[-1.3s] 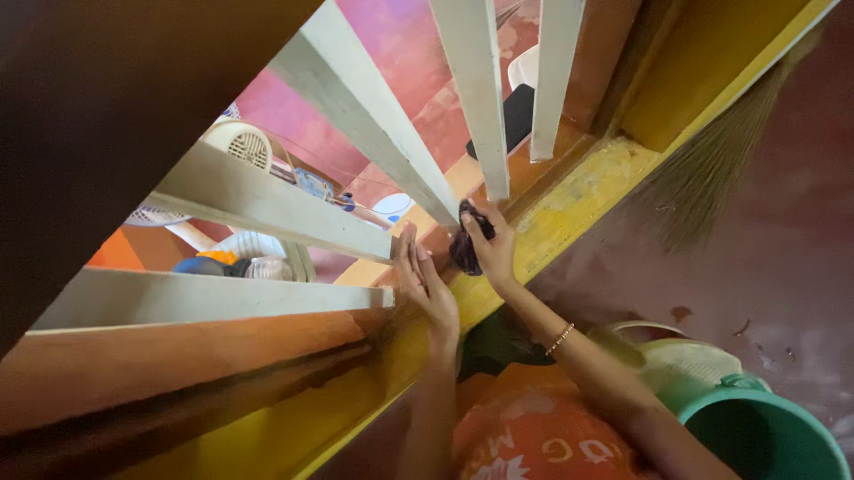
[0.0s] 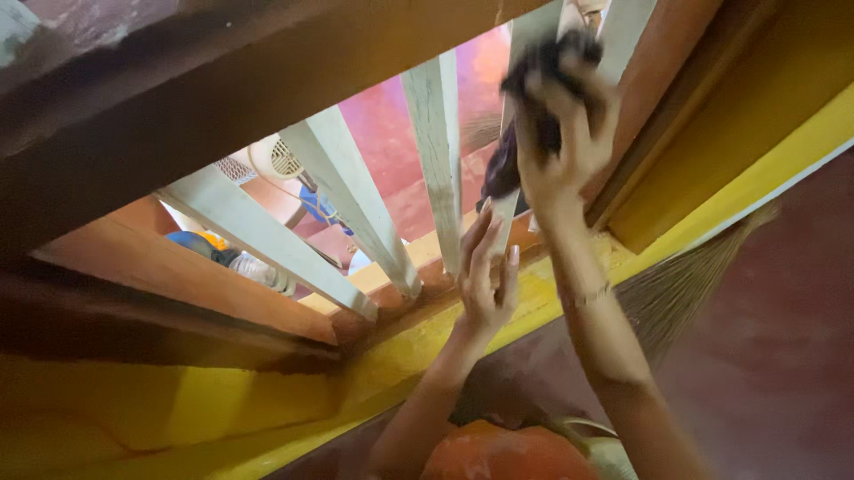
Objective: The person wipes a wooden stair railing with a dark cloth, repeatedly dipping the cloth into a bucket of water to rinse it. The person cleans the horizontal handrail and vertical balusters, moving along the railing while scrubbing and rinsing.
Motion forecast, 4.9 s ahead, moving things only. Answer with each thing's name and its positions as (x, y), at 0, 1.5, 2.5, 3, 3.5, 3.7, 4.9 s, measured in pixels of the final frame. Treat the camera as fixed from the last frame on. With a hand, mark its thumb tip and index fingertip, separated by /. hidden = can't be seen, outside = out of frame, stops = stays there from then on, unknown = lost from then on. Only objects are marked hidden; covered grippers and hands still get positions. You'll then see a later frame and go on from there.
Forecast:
dark cleaning cloth: (536, 104) (562, 61) (523, 205) (512, 183) (518, 210) (509, 211) (525, 202)
left hand: (509, 251)/(496, 222) (473, 257)/(469, 234) (474, 259)/(464, 238) (474, 262)/(464, 241) (471, 260)/(462, 241) (473, 262)/(465, 241) (477, 270)/(472, 248)
right hand: (520, 106)/(533, 94) (564, 32)/(587, 23) (520, 200)/(512, 180) (510, 177)/(510, 159) (517, 200)/(515, 183) (502, 204)/(503, 188) (536, 192)/(545, 179)

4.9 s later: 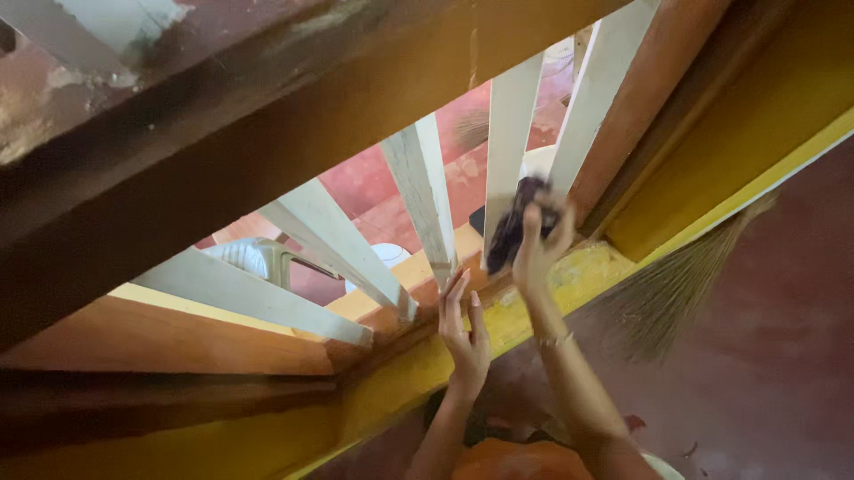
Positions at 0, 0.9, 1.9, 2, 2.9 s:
dark cleaning cloth: (520, 221) (541, 147) (558, 224) (576, 159) (537, 154)
left hand: (471, 294)/(465, 272) (508, 256)/(506, 231) (504, 248)/(496, 227) (499, 250)/(489, 230) (491, 254)/(481, 235)
right hand: (531, 211)/(541, 196) (537, 127)/(559, 97) (573, 184)/(574, 170) (590, 126)/(601, 109) (544, 139)/(539, 110)

